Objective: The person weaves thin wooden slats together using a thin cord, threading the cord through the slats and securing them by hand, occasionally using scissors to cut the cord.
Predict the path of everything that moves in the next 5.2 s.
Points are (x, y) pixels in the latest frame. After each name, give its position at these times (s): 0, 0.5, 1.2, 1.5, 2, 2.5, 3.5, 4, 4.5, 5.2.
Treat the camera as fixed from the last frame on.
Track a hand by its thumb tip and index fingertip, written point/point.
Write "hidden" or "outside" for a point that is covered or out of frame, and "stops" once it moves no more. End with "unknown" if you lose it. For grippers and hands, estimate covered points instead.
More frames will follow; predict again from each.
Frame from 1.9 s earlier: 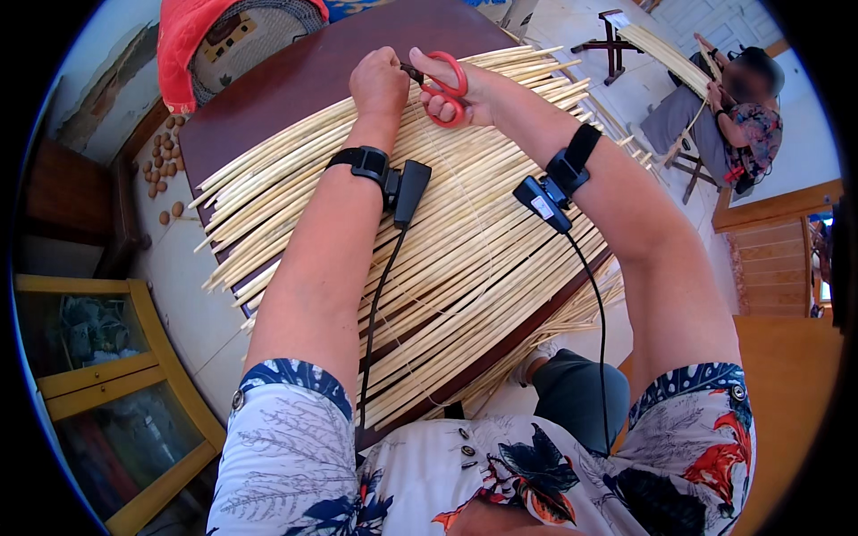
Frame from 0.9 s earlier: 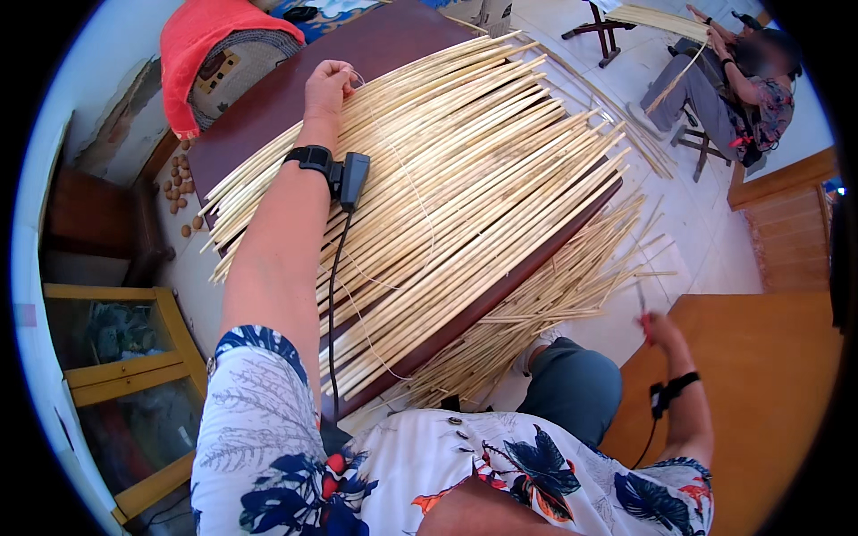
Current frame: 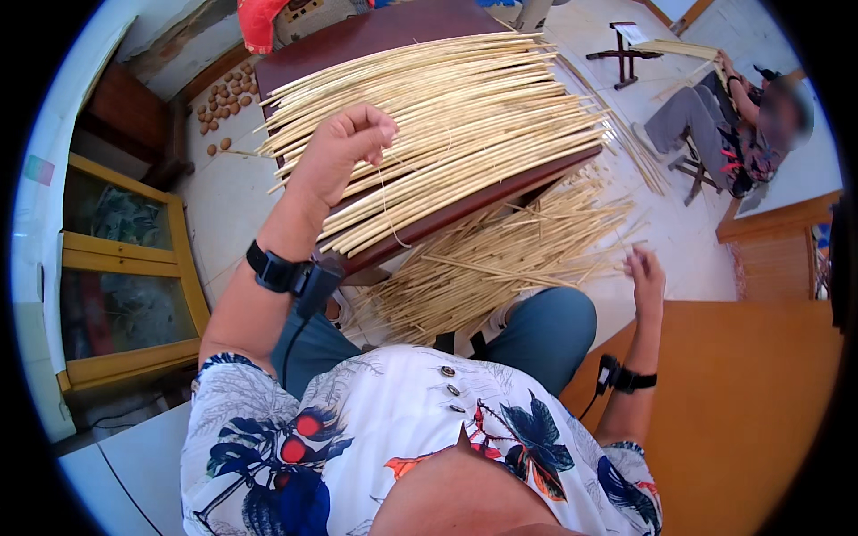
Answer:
thin white cord: (383, 194) (410, 240) (411, 280) (403, 293) (385, 299) (404, 305) (419, 272) (413, 272) (402, 275) (355, 265)
metal sewing needle: (381, 145) (413, 233) (409, 276) (400, 292) (390, 294) (406, 296) (415, 272) (410, 267) (400, 272) (343, 278)
left hand: (390, 129)/(390, 129) (411, 240)/(416, 236) (396, 279)/(404, 264) (392, 291)/(407, 270) (387, 293)/(388, 291) (398, 300)/(401, 296) (415, 267)/(414, 269) (403, 264)/(405, 266) (395, 272)/(395, 274) (338, 279)/(339, 282)
right hand: (630, 259)/(628, 252) (434, 247)/(416, 216) (428, 276)/(432, 274) (413, 283)/(416, 281) outside (416, 319)/(416, 293) (429, 274)/(429, 273) (419, 288)/(432, 289) (412, 274)/(417, 267) (380, 250)/(378, 247)

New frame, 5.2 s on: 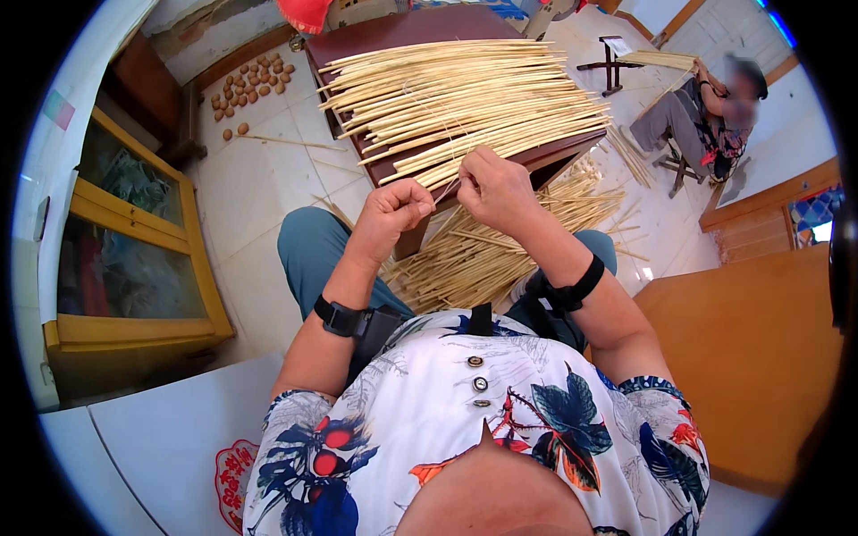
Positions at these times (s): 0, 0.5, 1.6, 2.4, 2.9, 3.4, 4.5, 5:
thin white cord: (446, 192) (410, 213) (425, 125) (417, 133) (424, 137) (449, 168) (470, 253) (476, 260)
metal sewing needle: (434, 204) (387, 210) (355, 207) (346, 217) (354, 220) (327, 199) hidden hidden
left hand: (428, 205)/(429, 207) (387, 205)/(386, 206) (341, 194)/(343, 197) (335, 201)/(337, 205) (340, 202)/(342, 202) (314, 206)/(316, 203) (237, 243)/(240, 240) (235, 247)/(238, 246)
right hand: (470, 179)/(470, 175) (472, 143)/(473, 144) (426, 77)/(426, 72) (391, 93)/(415, 88) (421, 57)/(423, 60) (633, 112)/(630, 114) (646, 222)/(644, 213) (654, 221)/(649, 210)

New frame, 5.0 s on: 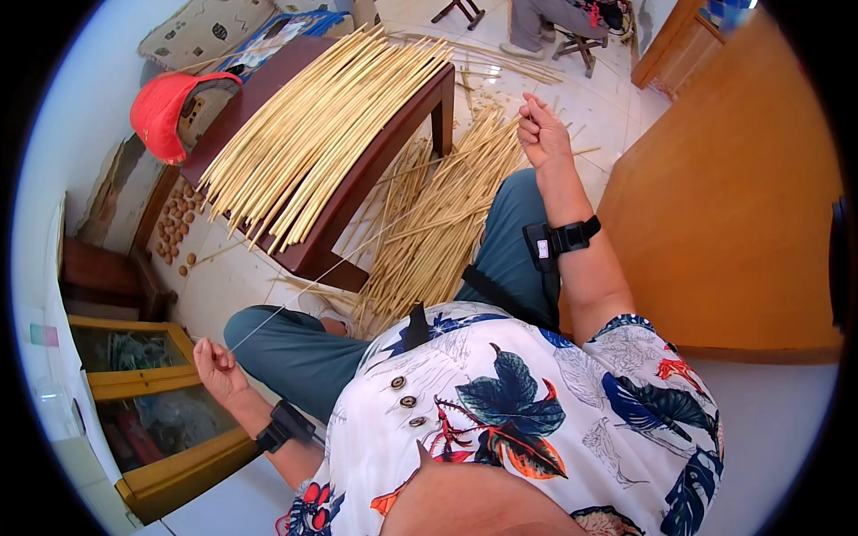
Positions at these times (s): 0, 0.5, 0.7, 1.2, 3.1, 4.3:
thin white cord: (369, 241) (354, 234) (349, 240) (354, 248) (529, 139) (374, 196)
metal sewing needle: hidden (352, 226) (347, 234) (352, 245) (575, 51) (351, 168)
left hand: (202, 340)/(204, 338) (348, 237)/(359, 227) (338, 240)/(350, 231) (344, 247)/(350, 247) (278, 295)/(273, 274) unknown
right hand: (533, 100)/(524, 95) (358, 217)/(335, 190) (357, 228)/(334, 206) (367, 235)/(362, 231) (570, 55)/(571, 57) (358, 176)/(363, 180)

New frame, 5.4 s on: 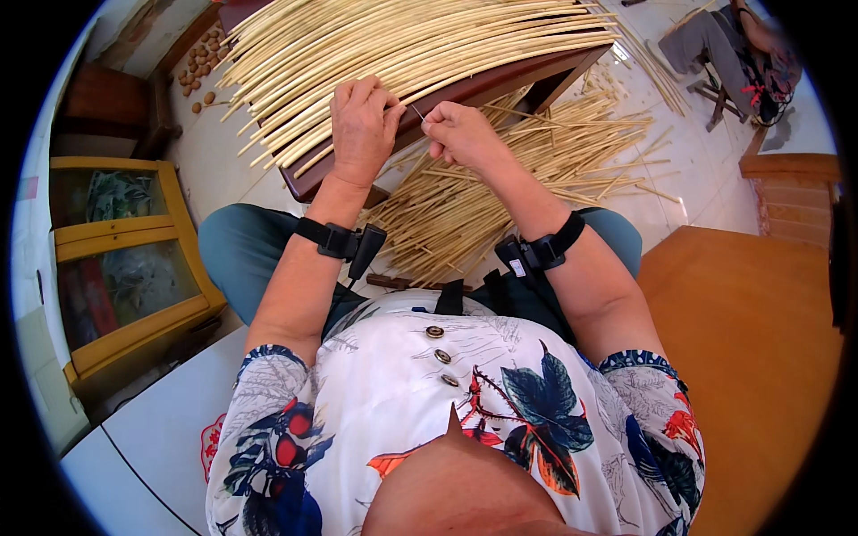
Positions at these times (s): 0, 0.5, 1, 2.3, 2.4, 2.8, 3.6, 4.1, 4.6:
thin white cord: (418, 147) (419, 150) (419, 150) (427, 149) (427, 148) (425, 145) (438, 126) (478, 127) (485, 118)
metal sewing needle: (417, 113) (419, 112) (419, 112) (424, 111) (426, 110) (421, 108) (429, 103) (455, 100) hidden
right hand: (426, 128)/(427, 132) (427, 128)/(428, 133) (427, 128)/(428, 133) (429, 121)/(429, 127) (430, 120)/(430, 127) (427, 120)/(427, 126) (436, 101)/(437, 114) (456, 95)/(459, 103) (484, 96)/(488, 95)

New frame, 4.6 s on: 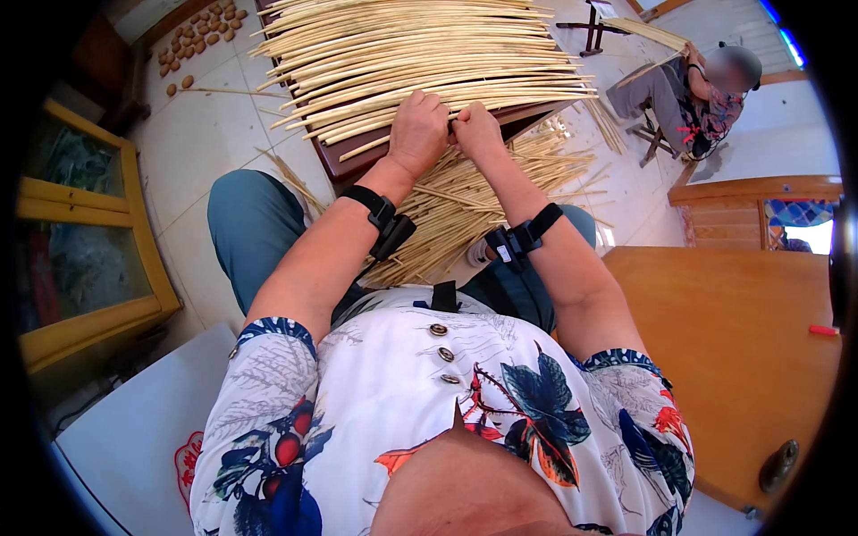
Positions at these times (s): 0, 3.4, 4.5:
thin white cord: (456, 142) (457, 133) (481, 137)
left hand: (444, 118)/(444, 120) (407, 103)/(406, 103) (406, 113)/(402, 111)
right hand: (457, 121)/(462, 121) (762, 112)/(759, 105) (425, 138)/(421, 142)

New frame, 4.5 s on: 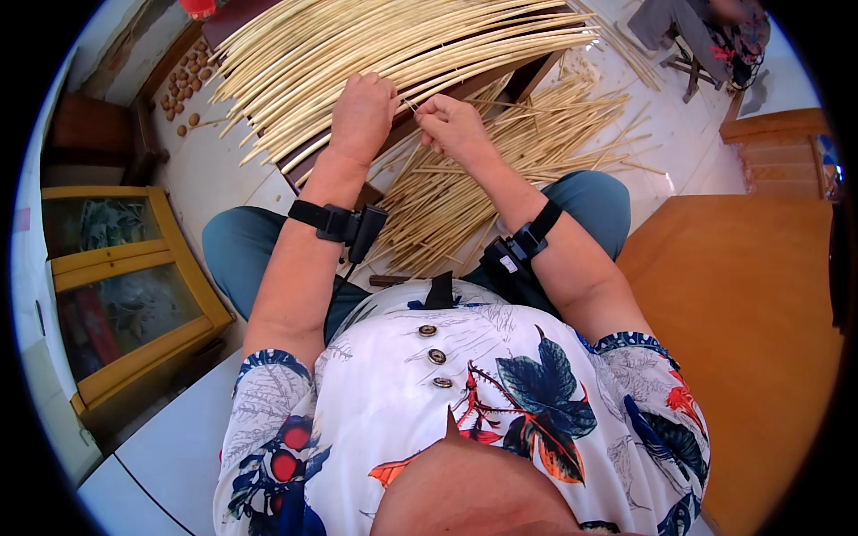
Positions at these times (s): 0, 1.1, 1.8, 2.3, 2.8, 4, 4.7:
thin white cord: (480, 102) (487, 100) (487, 100) (487, 99) (487, 98) (454, 93) (428, 109)
right hand: (420, 118)/(418, 122) (417, 115)/(417, 118) (419, 118)/(418, 122) (418, 118)/(416, 122) (418, 119)/(416, 123) (420, 111)/(421, 116) (428, 102)/(435, 103)

